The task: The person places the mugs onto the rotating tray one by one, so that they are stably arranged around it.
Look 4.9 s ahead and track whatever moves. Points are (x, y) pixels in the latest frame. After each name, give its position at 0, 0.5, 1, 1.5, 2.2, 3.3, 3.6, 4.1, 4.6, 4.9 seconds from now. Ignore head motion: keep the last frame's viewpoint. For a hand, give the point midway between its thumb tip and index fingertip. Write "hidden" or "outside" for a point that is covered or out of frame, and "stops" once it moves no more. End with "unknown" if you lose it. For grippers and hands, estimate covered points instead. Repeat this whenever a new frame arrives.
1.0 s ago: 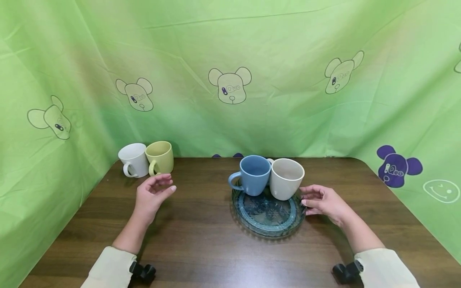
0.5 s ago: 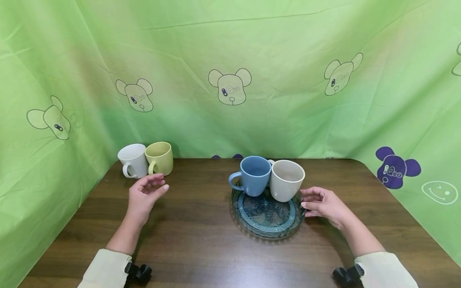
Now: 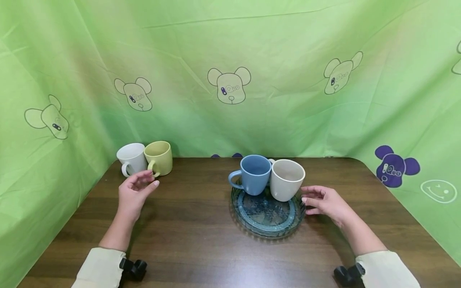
left hand: (167, 178) (158, 176) (155, 176) (157, 175) (162, 172) (165, 170) (165, 170) (164, 173) (165, 178) (166, 181)
right hand: (313, 196) (314, 197) (314, 199) (314, 201) (314, 201) (318, 205) stops

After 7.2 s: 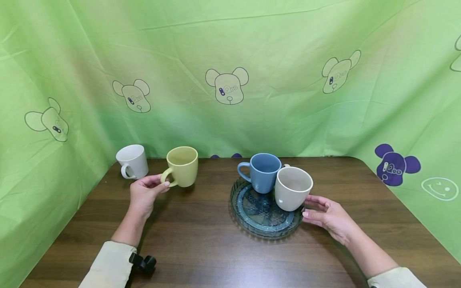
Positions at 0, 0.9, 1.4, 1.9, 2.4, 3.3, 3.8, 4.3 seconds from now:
yellow mug: (183, 166) (192, 167) (198, 168) (207, 170) (216, 173) (234, 178) (246, 185) (250, 188)
left hand: (180, 181) (186, 181) (193, 182) (201, 185) (210, 188) (229, 193) (240, 200) (243, 204)

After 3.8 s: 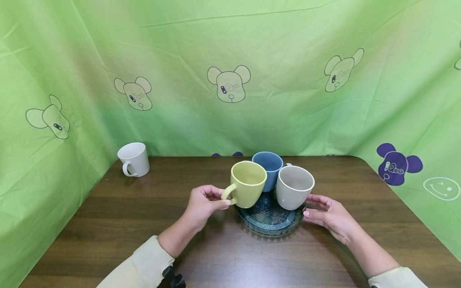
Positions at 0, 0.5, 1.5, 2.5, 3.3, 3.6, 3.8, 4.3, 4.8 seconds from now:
yellow mug: (248, 184) (251, 187) (252, 187) (249, 180) (252, 178) (253, 176) (254, 176) (255, 174) (257, 174)
left hand: (241, 199) (244, 202) (252, 207) (249, 198) (246, 190) (245, 186) (244, 185) (237, 182) (225, 180)
right hand: (318, 205) (317, 205) (314, 210) (315, 217) (317, 207) stops

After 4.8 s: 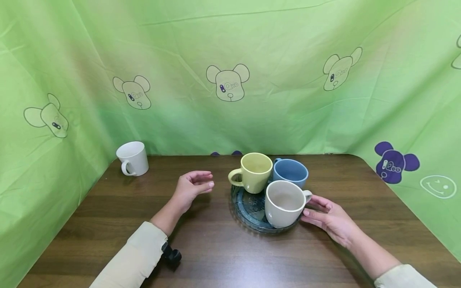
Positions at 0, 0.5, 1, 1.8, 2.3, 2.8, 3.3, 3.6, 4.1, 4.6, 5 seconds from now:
left hand: (224, 179) (208, 178) (192, 178) (169, 174) (162, 173) (154, 172) (148, 173) (144, 172) (138, 171) (139, 168) (141, 169)

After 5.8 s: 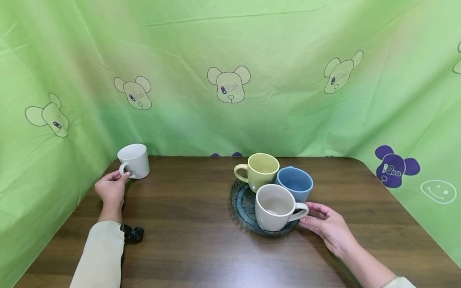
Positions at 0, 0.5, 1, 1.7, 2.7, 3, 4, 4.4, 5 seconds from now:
white mug: (134, 161) (139, 160) (143, 159) (148, 159) (154, 159) (158, 159) (171, 162) (176, 163) (188, 169)
left hand: (140, 172) (144, 171) (147, 171) (150, 173) (155, 173) (158, 173) (170, 176) (173, 178) (184, 183)

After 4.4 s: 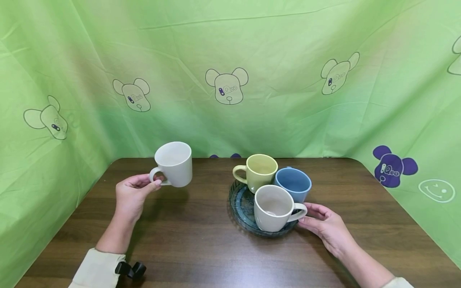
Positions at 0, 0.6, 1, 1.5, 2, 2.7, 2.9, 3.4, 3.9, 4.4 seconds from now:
white mug: (174, 164) (186, 170) (198, 173) (215, 179) (225, 181) (232, 181) (235, 181) (240, 179) (242, 181) (242, 185)
left hand: (172, 179) (183, 184) (194, 188) (209, 192) (219, 193) (227, 193) (231, 194) (240, 198) (246, 202) (250, 209)

